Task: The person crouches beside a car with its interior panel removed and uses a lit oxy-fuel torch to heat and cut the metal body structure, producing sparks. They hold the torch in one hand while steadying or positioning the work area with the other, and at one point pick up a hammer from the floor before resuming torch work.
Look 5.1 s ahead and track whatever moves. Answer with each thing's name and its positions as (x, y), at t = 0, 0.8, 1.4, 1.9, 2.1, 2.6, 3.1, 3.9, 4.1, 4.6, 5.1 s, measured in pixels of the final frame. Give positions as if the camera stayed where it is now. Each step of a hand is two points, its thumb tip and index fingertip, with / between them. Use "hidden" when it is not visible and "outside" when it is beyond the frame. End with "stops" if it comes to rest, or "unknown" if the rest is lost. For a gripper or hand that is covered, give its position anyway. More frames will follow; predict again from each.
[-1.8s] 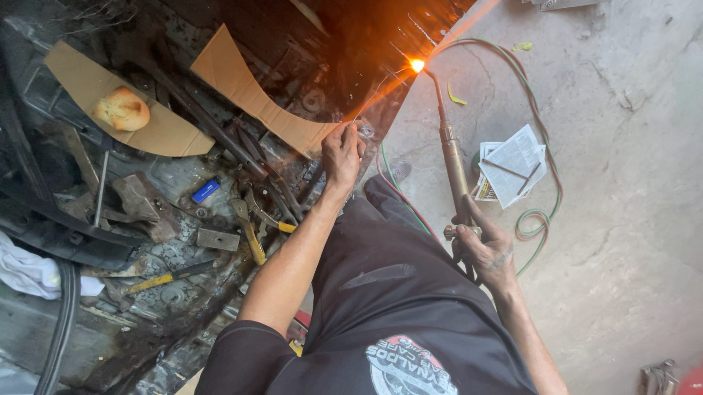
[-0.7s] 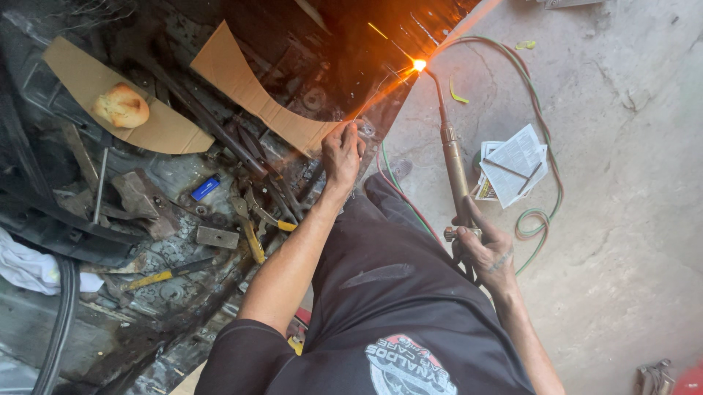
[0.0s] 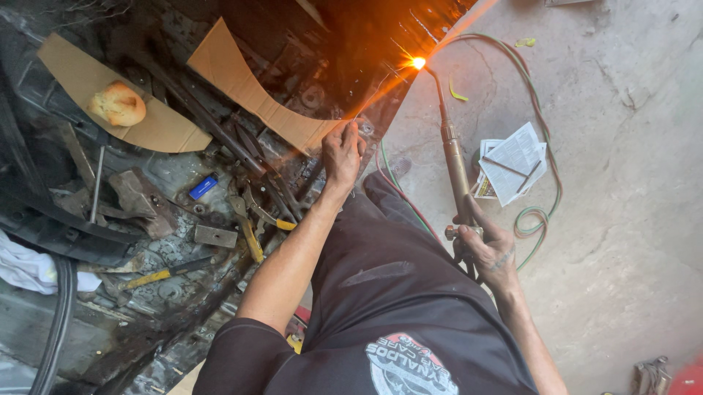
oxy-fuel welding torch: (453, 158) (462, 158) (470, 159) (472, 160) (472, 161) (455, 165) (455, 167) (450, 169) stops
thin metal filler rod: (376, 102) (384, 103) (393, 103) (395, 106) (395, 106) (378, 110) (380, 112) (376, 114) (373, 115) (374, 117) (372, 110)
left hand: (352, 123)/(365, 123) (361, 124)/(372, 123) (370, 125)/(381, 126) (374, 126)/(384, 126) (374, 127)/(384, 127) (358, 132)/(370, 131) (360, 132)/(371, 132) (356, 134)/(367, 133) (354, 135)/(365, 134) (356, 137)/(366, 136) (353, 131)/(364, 132)
right hand: (463, 228)/(468, 199) (470, 227)/(476, 198) (479, 229)/(484, 200) (482, 230)/(486, 201) (481, 230)/(486, 201) (465, 235)/(471, 206) (466, 236)/(471, 207) (461, 239)/(467, 209) stops

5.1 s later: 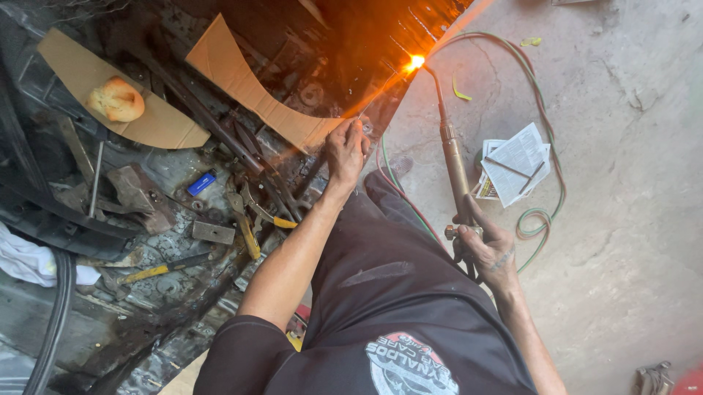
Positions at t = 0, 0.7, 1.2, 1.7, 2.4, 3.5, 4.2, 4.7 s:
oxy-fuel welding torch: (453, 157) (446, 154) (442, 158) (439, 155) (439, 158) (425, 137) (396, 128) (395, 129)
thin metal filler rod: (377, 99) (371, 95) (368, 100) (366, 96) (365, 99) (354, 80) (316, 108) (339, 106)
left hand: (358, 120)/(368, 121) (353, 117)/(363, 118) (351, 121)/(361, 122) (348, 118)/(358, 118) (348, 119)/(358, 119) (340, 105)/(348, 102) (329, 123)/(326, 105) (344, 140)/(345, 111)
right hand: (462, 228)/(468, 198) (456, 225)/(462, 196) (451, 229)/(459, 199) (447, 226)/(456, 197) (446, 228)/(453, 197) (434, 215)/(441, 181) (405, 193)/(408, 159) (403, 195)/(406, 160)

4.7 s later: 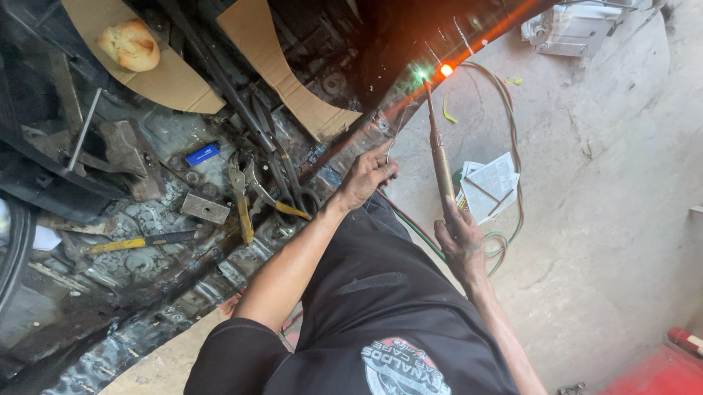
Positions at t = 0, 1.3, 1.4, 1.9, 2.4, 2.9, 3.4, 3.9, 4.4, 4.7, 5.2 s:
oxy-fuel welding torch: (442, 166) (444, 173) (444, 174) (450, 175) (453, 175) (453, 178) stops
thin metal filler rod: (394, 134) (378, 129) (380, 128) (391, 121) (397, 118) (396, 119) (397, 120) (400, 121) stops
left hand: (395, 167)/(396, 138) (376, 146)/(380, 140) (377, 143)/(380, 138) (383, 135)/(385, 134) (386, 132)/(387, 130) (387, 133)/(389, 132) (388, 134)/(391, 133) (391, 136)/(393, 136) stops
right hand: (438, 226)/(448, 196) (439, 230)/(449, 204) (439, 230)/(450, 204) (444, 232)/(454, 207) (448, 232)/(458, 206) (448, 234)/(458, 209) (448, 236)/(459, 211) (451, 237)/(462, 210) stops

